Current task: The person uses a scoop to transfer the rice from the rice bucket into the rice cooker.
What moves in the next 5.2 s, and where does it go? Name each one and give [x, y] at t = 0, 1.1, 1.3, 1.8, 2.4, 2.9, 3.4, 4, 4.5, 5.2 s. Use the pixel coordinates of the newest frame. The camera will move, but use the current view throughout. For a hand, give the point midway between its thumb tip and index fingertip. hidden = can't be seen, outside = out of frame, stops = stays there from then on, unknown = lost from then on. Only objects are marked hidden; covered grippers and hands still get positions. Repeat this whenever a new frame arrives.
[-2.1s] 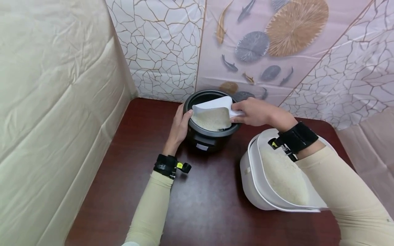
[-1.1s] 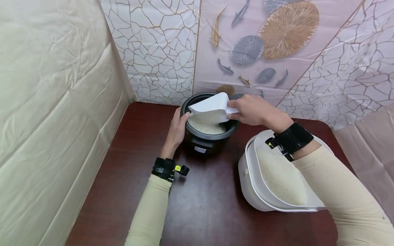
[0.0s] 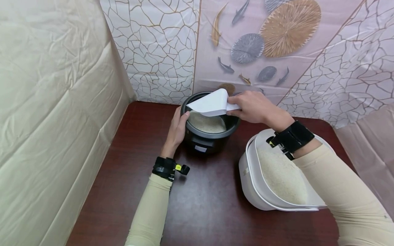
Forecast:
white plastic rice scoop: [211, 103] [213, 103] [214, 102] [220, 100] [222, 101] [237, 103] [263, 113] [276, 121] [284, 138] [286, 149]
right hand: [235, 112] [235, 105] [240, 102] [246, 97] [249, 98] [261, 103] [287, 118] [299, 127] [309, 138] [304, 142]

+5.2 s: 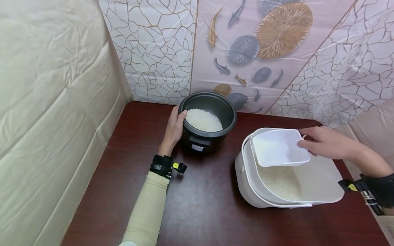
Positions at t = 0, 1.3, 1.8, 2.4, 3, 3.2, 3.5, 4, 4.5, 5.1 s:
white plastic rice scoop: [281, 148] [271, 156] [269, 160] [269, 161] [269, 163] [269, 164] [269, 165] [269, 165] [270, 167] [270, 169]
right hand: [298, 140] [280, 150] [275, 153] [276, 153] [274, 154] [275, 154] [274, 155] [274, 154] [273, 156] [272, 158]

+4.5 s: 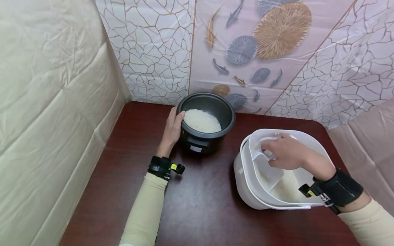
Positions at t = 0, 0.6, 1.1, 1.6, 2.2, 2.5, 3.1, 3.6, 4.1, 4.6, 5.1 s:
right hand: [272, 158] [270, 159] [271, 159] [271, 159] [270, 156] [272, 157] [274, 157] [276, 156] [277, 155] [281, 155] [281, 156]

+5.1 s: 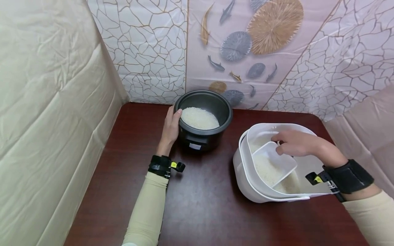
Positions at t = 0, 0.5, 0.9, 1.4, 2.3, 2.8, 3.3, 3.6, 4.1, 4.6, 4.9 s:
white plastic rice scoop: [274, 163] [276, 161] [278, 157] [280, 155] [283, 140] [281, 135] [278, 129] [269, 119] [244, 108] [229, 102] [223, 104]
right hand: [279, 150] [282, 145] [286, 142] [289, 140] [296, 131] [293, 126] [290, 122] [283, 114] [264, 104] [250, 96] [244, 96]

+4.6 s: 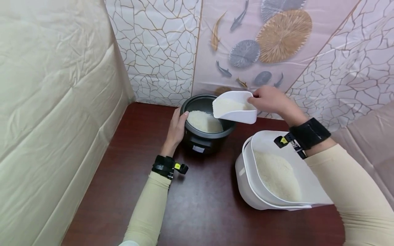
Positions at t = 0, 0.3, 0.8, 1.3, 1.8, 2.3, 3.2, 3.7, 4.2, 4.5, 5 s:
right hand: [257, 102] [251, 102] [251, 101] [249, 99] [248, 98] [249, 99] [252, 98] [251, 100] [250, 101] [251, 100] [248, 95]

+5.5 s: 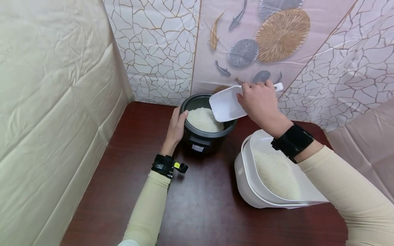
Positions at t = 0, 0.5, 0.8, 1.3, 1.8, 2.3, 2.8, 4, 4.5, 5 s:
white plastic rice scoop: [228, 105] [229, 102] [231, 102] [255, 102] [276, 111] [290, 120] [293, 138] hidden hidden [281, 160]
right hand: [246, 94] [249, 96] [251, 98] [272, 101] [293, 110] [308, 122] [311, 135] unknown

